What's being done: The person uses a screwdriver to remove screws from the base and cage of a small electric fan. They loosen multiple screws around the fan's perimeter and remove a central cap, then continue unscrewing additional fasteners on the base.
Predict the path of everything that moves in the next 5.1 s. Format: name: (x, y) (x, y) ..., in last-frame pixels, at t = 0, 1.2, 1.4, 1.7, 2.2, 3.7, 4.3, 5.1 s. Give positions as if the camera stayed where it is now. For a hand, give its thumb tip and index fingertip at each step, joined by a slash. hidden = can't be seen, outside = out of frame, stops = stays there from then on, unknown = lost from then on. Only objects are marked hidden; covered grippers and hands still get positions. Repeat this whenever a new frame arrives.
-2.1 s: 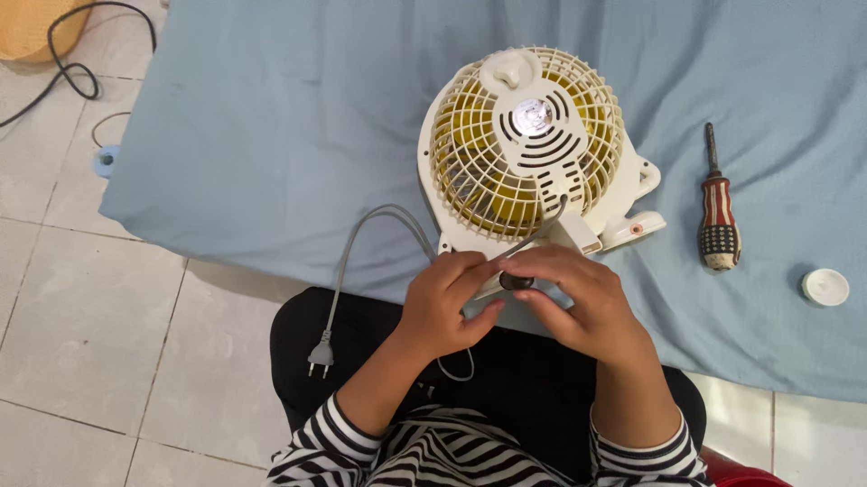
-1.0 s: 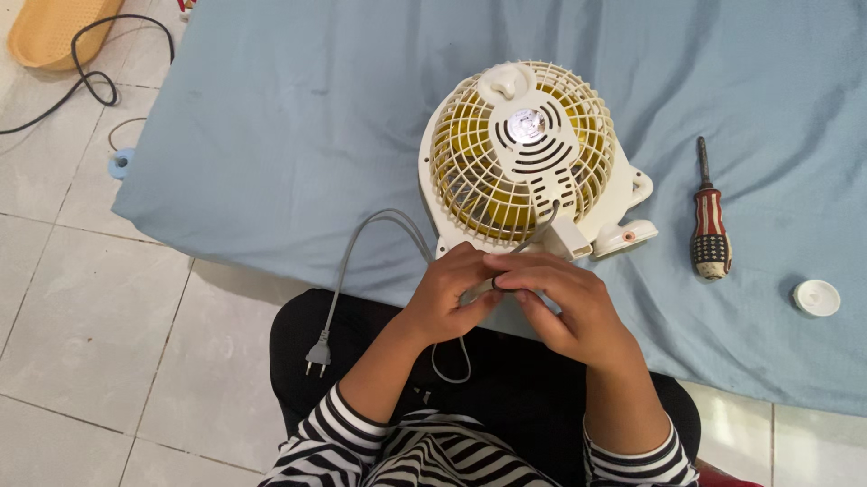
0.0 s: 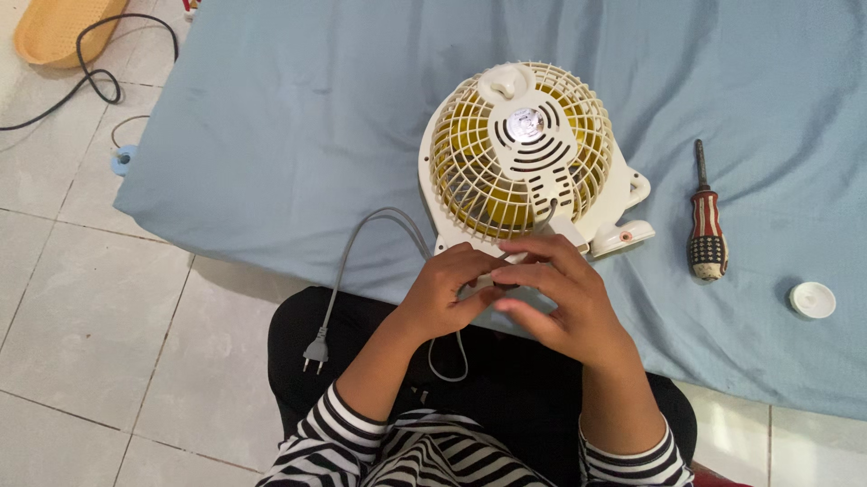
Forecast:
small black-handled screwdriver: hidden (504, 288) (509, 287) (516, 284) (527, 279) (672, 231) (664, 254) (650, 319)
grey power cord with plug: (373, 214) (373, 214) (373, 214) (373, 214) (373, 214) (373, 214) (520, 338) (639, 351)
left hand: (503, 295)/(506, 274) (510, 298)/(499, 273) (504, 307)/(492, 271) (488, 306)/(475, 270) (489, 294)/(480, 268) (498, 291)/(474, 262) (546, 362)/(542, 318) (417, 347)/(404, 313)
right hand: (499, 307)/(500, 274) (497, 299)/(494, 273) (495, 301)/(494, 273) (508, 295)/(497, 274) (542, 297)/(526, 293) (638, 223)/(652, 194) (620, 251)/(634, 229) (606, 329)/(624, 302)

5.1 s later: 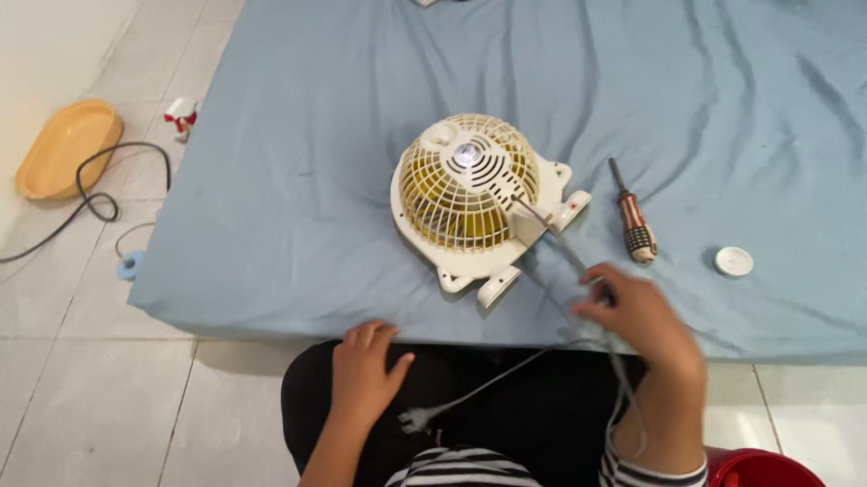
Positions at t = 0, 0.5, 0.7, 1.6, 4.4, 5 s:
small black-handled screwdriver: (606, 292) (520, 312) (546, 300) hidden (604, 231) (536, 255)
grey power cord with plug: (606, 325) (504, 367) (554, 365) (594, 127) stops
left hand: (412, 356)/(396, 327) (396, 162)/(400, 150) (390, 200)/(386, 178) (441, 331)/(421, 307) (537, 471)/outside (502, 288)/(516, 285)
right hand: (571, 308)/(583, 283) (478, 326)/(519, 270) (515, 311)/(542, 255) (564, 343)/(587, 310) (602, 230)/(616, 220) (526, 250)/(542, 241)

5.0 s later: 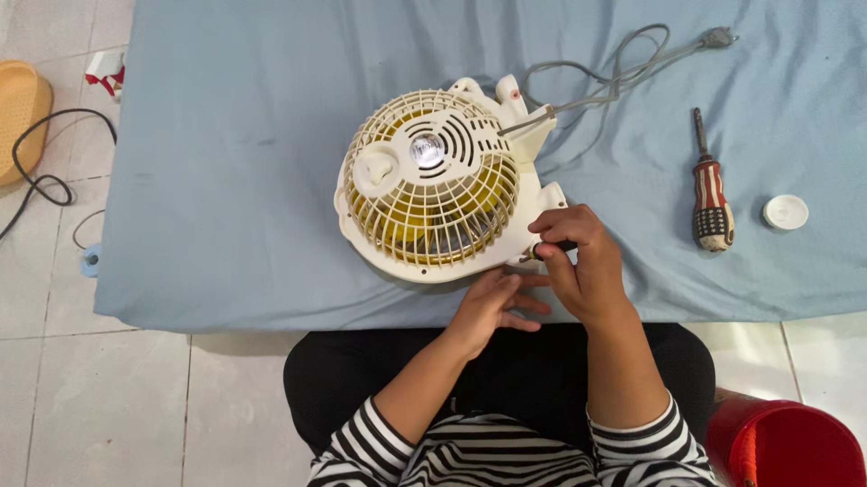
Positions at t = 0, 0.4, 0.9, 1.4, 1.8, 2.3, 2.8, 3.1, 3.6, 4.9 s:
small black-handled screwdriver: (549, 249) (548, 246) (538, 247) (534, 250) (535, 253) (537, 250) (534, 245) (531, 249) (532, 252) (515, 243)
left hand: (512, 276)/(528, 265) (508, 264)/(534, 264) (506, 262)/(533, 265) stops
right hand: (536, 242)/(554, 233) (521, 251)/(554, 232) (516, 255)/(550, 233) (522, 263)/(546, 239) (539, 264)/(543, 247) (521, 258)/(542, 230) (542, 249)/(540, 229) (514, 259)/(534, 235) (509, 265)/(537, 236) (502, 261)/(503, 224)

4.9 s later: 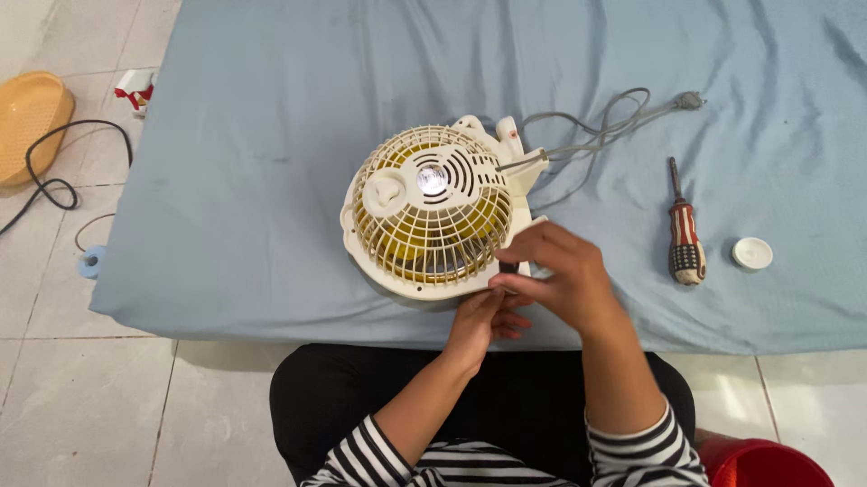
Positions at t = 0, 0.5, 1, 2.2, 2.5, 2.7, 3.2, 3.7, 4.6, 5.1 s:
small black-handled screwdriver: (508, 268) (526, 274) (521, 272) stops
right hand: (495, 284)/(499, 249) (520, 281)/(523, 260) (518, 281)/(517, 260) (515, 278)/(528, 253) (529, 271)/(527, 247) (514, 284)/(521, 253) (516, 276)/(535, 250) (514, 282)/(527, 256) (527, 274)/(531, 253) (521, 273)/(528, 252)

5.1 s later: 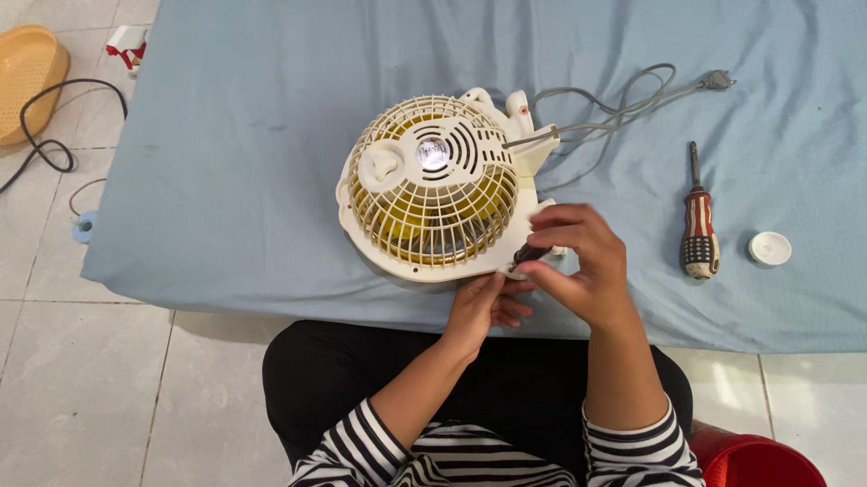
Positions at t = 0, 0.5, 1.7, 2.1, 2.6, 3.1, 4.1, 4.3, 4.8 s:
small black-handled screwdriver: (530, 253) (533, 252) (537, 249) (537, 252) (540, 250) (543, 255) (565, 255) (572, 253) (569, 246)
left hand: (498, 271)/(523, 277) (497, 270)/(522, 275) (510, 291)/(517, 290) (512, 281)/(506, 256) (513, 275)/(513, 262) stops
right hand: (528, 260)/(538, 238) (520, 260)/(545, 234) (537, 254)/(544, 230) (534, 262)/(545, 235) (547, 257)/(552, 234) (556, 259)/(554, 243) (531, 253)/(556, 211) (535, 251)/(577, 205) (541, 246)/(576, 213)

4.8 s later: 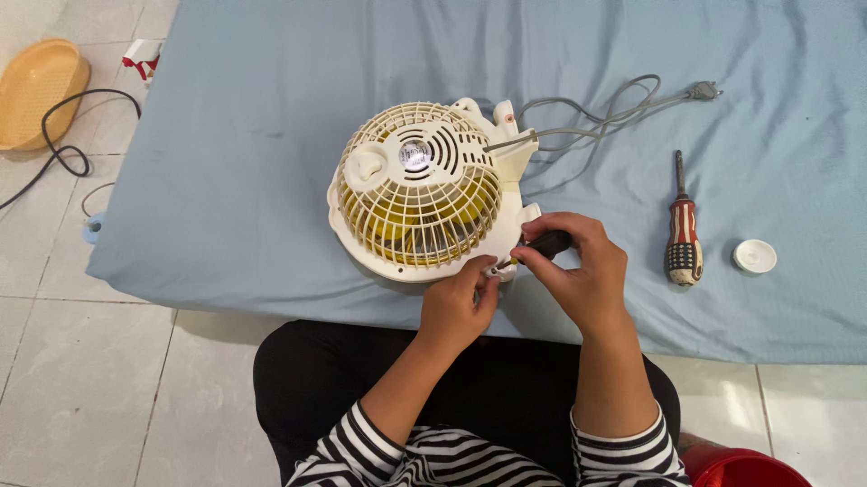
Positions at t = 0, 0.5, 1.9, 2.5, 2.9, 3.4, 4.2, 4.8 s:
small white electric fan with yellow blades: (427, 189) (424, 190) (426, 197) (426, 197) (426, 197) (426, 197) (446, 205) (449, 209)
small black-handled screwdriver: (540, 248) (569, 245) (796, 279) (805, 278) (776, 268) (656, 241) (514, 287) (495, 290)
round white plastic cap: (755, 256) (755, 256) (755, 256) (751, 257) (733, 248) (615, 246) (590, 237) (590, 237)
small metal screw: (490, 271) (486, 270) (754, 261) (744, 260) (728, 251) (615, 248) (590, 238) (590, 238)
left hand: (496, 281)/(493, 261) (491, 273)/(488, 269) (480, 286)/(492, 270) (484, 286)/(495, 271) (491, 287)/(501, 278) (367, 268)/(327, 244) (465, 317)/(408, 283) (490, 328)/(461, 298)
right hand: (515, 248)/(547, 215) (565, 230)/(575, 213) (763, 268)/(777, 257) (771, 260)/(789, 254) (745, 248)/(754, 242) (634, 232)/(644, 213) (490, 300)/(516, 268) (481, 304)/(518, 281)

